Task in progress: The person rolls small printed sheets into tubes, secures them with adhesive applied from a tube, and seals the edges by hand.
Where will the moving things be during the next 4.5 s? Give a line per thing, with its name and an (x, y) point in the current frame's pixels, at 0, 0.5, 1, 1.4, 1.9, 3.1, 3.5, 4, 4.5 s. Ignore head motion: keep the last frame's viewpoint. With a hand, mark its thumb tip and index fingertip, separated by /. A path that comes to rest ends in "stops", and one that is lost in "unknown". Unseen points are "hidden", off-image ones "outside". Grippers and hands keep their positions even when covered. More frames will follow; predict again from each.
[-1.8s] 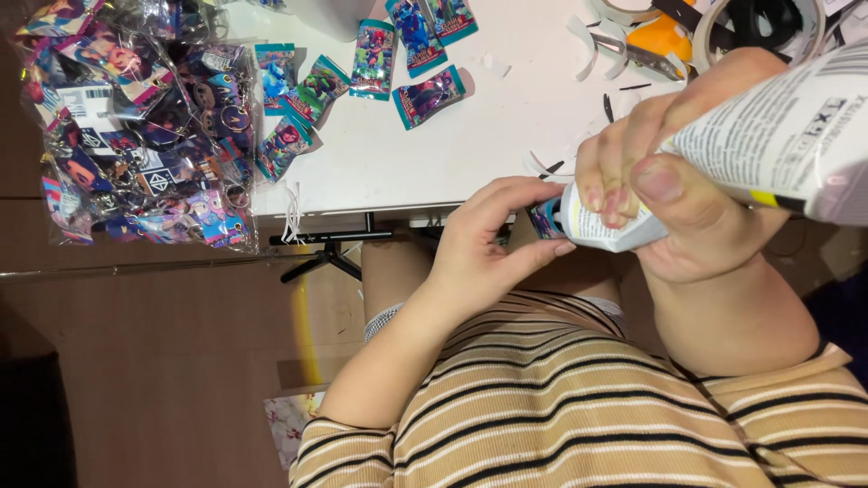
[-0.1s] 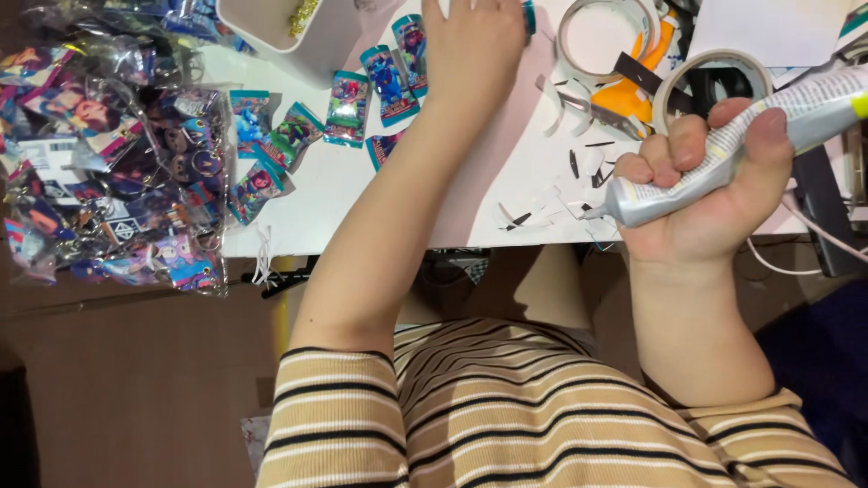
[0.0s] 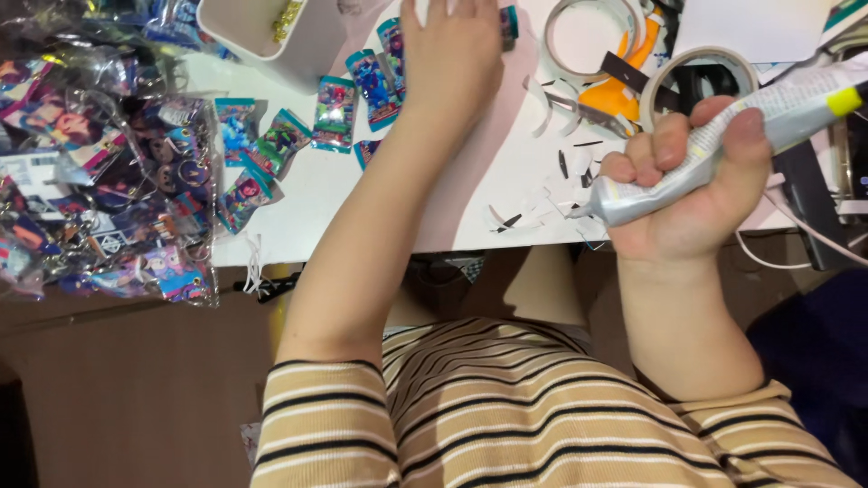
silver-white glue tube: (726, 149) (687, 158) (716, 178) (661, 276) (657, 284) (653, 269) (652, 272) (653, 291) (660, 314)
teal-edged printed packet with eyelet: (507, 24) (470, 43) stops
teal-edged multicolored printed packet: (393, 49) (417, 70) (446, 96) (496, 266) (500, 299) (512, 298) (512, 301) (517, 303) (520, 299)
left hand: (478, 44)/outside (386, 58)/(376, 24) (464, 119)/(441, 68) (508, 284)/(490, 237) (520, 311)/(508, 274) (527, 324)/(517, 272) (529, 332)/(519, 276) (537, 332)/(524, 275) (537, 316)/(515, 282)
right hand: (747, 121)/(701, 119) (684, 136)/(652, 133) (750, 144)/(709, 117) (683, 274)/(658, 224) (615, 275)/(647, 249) (589, 256)/(645, 239) (589, 259)/(639, 237) (601, 277)/(645, 253) (639, 304)/(646, 296)

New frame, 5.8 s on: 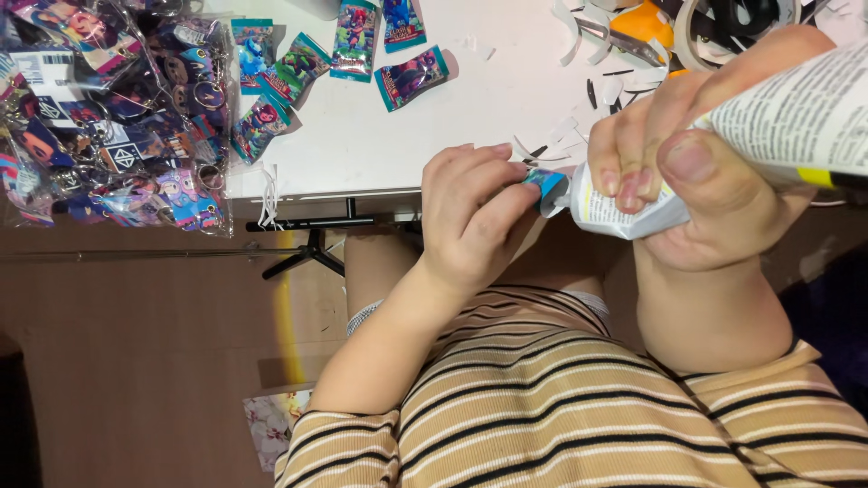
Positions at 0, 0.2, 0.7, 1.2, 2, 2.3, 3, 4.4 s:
silver-white glue tube: (739, 146) (740, 140) (721, 130) (725, 103) (723, 85) (710, 81) (712, 65) (746, 114)
left hand: (542, 194)/(531, 187) (538, 190)/(533, 186) (534, 180)/(535, 177) (551, 187)/(543, 168) (560, 189)/(541, 157) (557, 197)/(533, 154) (561, 219)/(528, 144) (545, 184)/(533, 170)
right hand: (669, 146)/(717, 113) (664, 143)/(723, 110) (648, 134)/(716, 90) (655, 103)/(770, 5) (656, 82)/outside (638, 82)/(709, 33) (638, 66)/(693, 34) (679, 106)/(748, 71)

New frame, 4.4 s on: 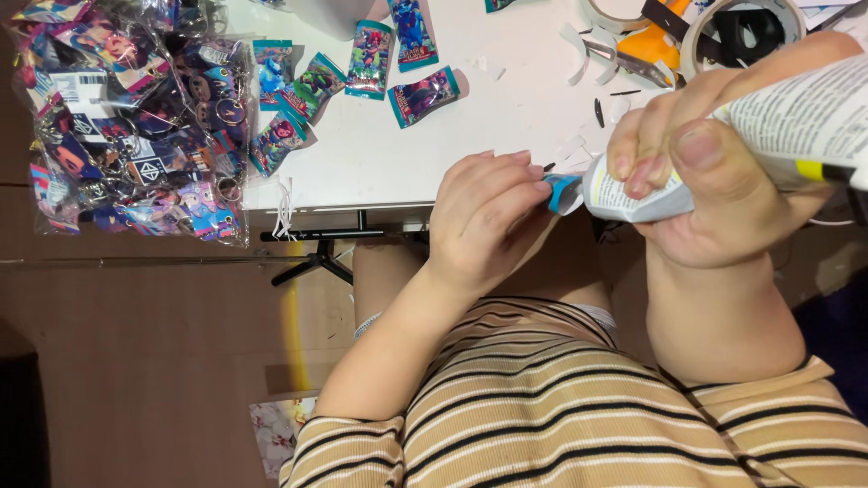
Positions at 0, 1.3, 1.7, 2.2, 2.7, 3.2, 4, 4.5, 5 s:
silver-white glue tube: (746, 142) (729, 143) (749, 151) (741, 147) (742, 94) (738, 52) (744, 46) (699, 71) (708, 100)
teal-edged multicolored printed packet: (560, 192) (544, 202) (545, 201) (543, 201) (548, 193) (518, 99) outside stops
left hand: (552, 202)/(541, 189) (564, 233)/(527, 166) (560, 223)/(532, 180) (551, 214)/(528, 180) (561, 220)/(531, 153) (530, 121)/(521, 68) unknown
right hand: (682, 133)/(747, 102) (658, 144)/(714, 104) (688, 148)/(701, 155) (677, 137)/(737, 106) (693, 77)/(743, 43) (768, 0)/(730, 18) (749, 27)/(726, 26) (707, 44)/(686, 44) (707, 77)/(693, 68)

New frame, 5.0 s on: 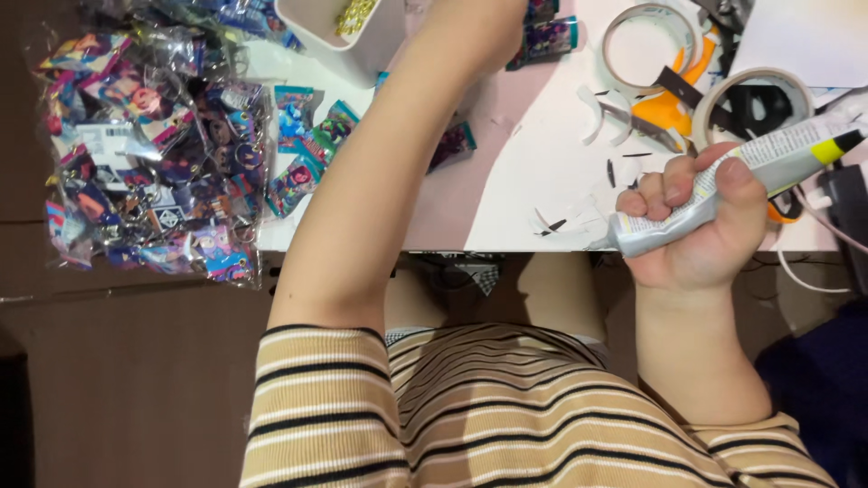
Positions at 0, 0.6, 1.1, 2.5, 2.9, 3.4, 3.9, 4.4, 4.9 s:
silver-white glue tube: (726, 187) (703, 154) (646, 179) (580, 382) (619, 316) (623, 245) (700, 211) (726, 193) (721, 230)
teal-edged multicolored printed packet: (538, 8) (541, 7) (551, 85) (561, 330) (603, 210) (584, 143) (537, 9) (509, 20) hidden
teal-edged purple printed packet: (452, 145) (452, 145) (452, 145) (452, 145) (452, 145) (452, 145) (452, 145) (461, 140) (535, 256)
left hand: (491, 20)/(501, 23) outside (541, 122)/(517, 69) (521, 299)/(533, 296) (545, 258)/(552, 223) (554, 188)/(556, 164) (490, 32)/(506, 29) (473, 164)/(450, 116) (536, 282)/(534, 236)
right hand: (726, 165)/(712, 156) (694, 149)/(665, 131) (629, 213)/(590, 130) (574, 355)/(557, 265) (615, 330)/(581, 241) (588, 280)/(580, 190) (687, 229)/(648, 169) (727, 200)/(678, 170) (824, 267)/(729, 201)

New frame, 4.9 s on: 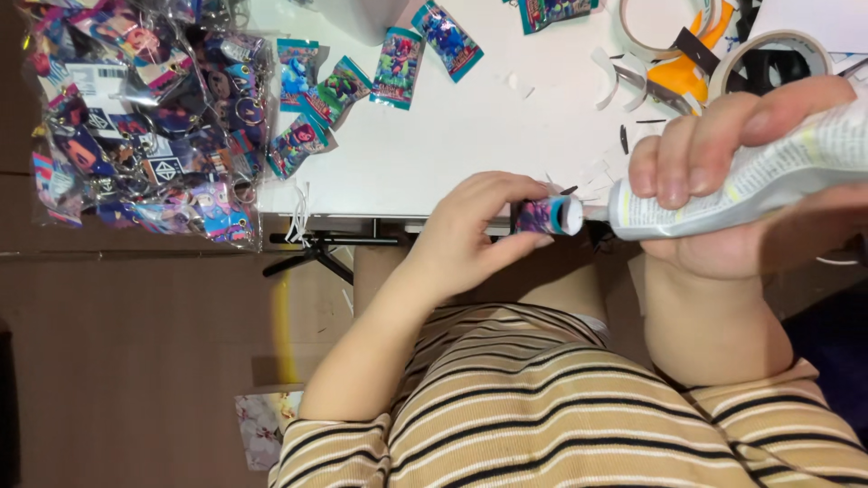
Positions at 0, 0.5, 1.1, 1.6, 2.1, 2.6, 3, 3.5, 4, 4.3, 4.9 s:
silver-white glue tube: (753, 169) (717, 173) (722, 177) (737, 172) (760, 165) (774, 188) (781, 193) (782, 187) (776, 178) (785, 161) (776, 137)
teal-edged purple printed packet: (547, 216) (545, 227) (548, 231) (548, 232) (560, 237) (565, 215) (567, 209) (573, 206) (574, 206) (576, 205) (567, 202)
left hand: (547, 243)/(546, 195) (551, 256)/(540, 211) (556, 263)/(545, 215) (554, 265)/(549, 221) (561, 268)/(558, 221) (574, 220)/(555, 203) (567, 204)/(551, 199) (563, 202)/(550, 194) (561, 200)/(552, 197) (568, 206)/(559, 197) (573, 224)/(561, 198)
right hand: (866, 198)/(761, 140) (727, 193)/(676, 174) (717, 185)/(704, 154) (722, 184)/(720, 146) (711, 195)/(717, 146) (794, 214)/(723, 186) (803, 228)/(746, 180) (813, 207)/(752, 179) (789, 191)/(750, 166) (768, 169)/(806, 111) (723, 135)/(784, 75)

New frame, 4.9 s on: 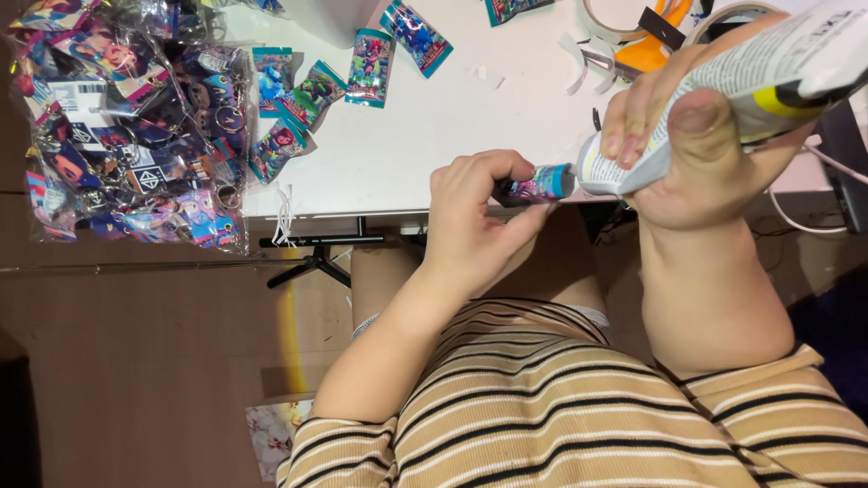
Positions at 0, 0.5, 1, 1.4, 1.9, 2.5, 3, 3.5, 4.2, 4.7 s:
silver-white glue tube: (719, 98) (693, 88) (697, 86) (681, 73) (675, 90) (694, 157) (709, 152) (702, 120) (681, 87) (675, 75)
teal-edged purple printed packet: (537, 184) (529, 186) (526, 188) (534, 197) (529, 195) (529, 209) (521, 200) (520, 196) (523, 202) (508, 190)
left hand: (545, 206)/(530, 180) (546, 209)/(526, 174) (543, 212)/(521, 174) (556, 224)/(543, 177) (556, 219)/(540, 175) (528, 195)/(514, 194) (531, 190)/(517, 183) (526, 190)/(510, 183) (546, 221)/(531, 192) (524, 208)/(508, 170)
right hand: (669, 100)/(719, 36) (643, 92)/(677, 38) (708, 72)/(680, 54) (681, 65)/(663, 47) (679, 98)/(657, 60) (751, 176)/(693, 139) (777, 159)/(683, 156) (735, 118)/(671, 122) (663, 88)/(661, 65) (662, 67)/(644, 49)

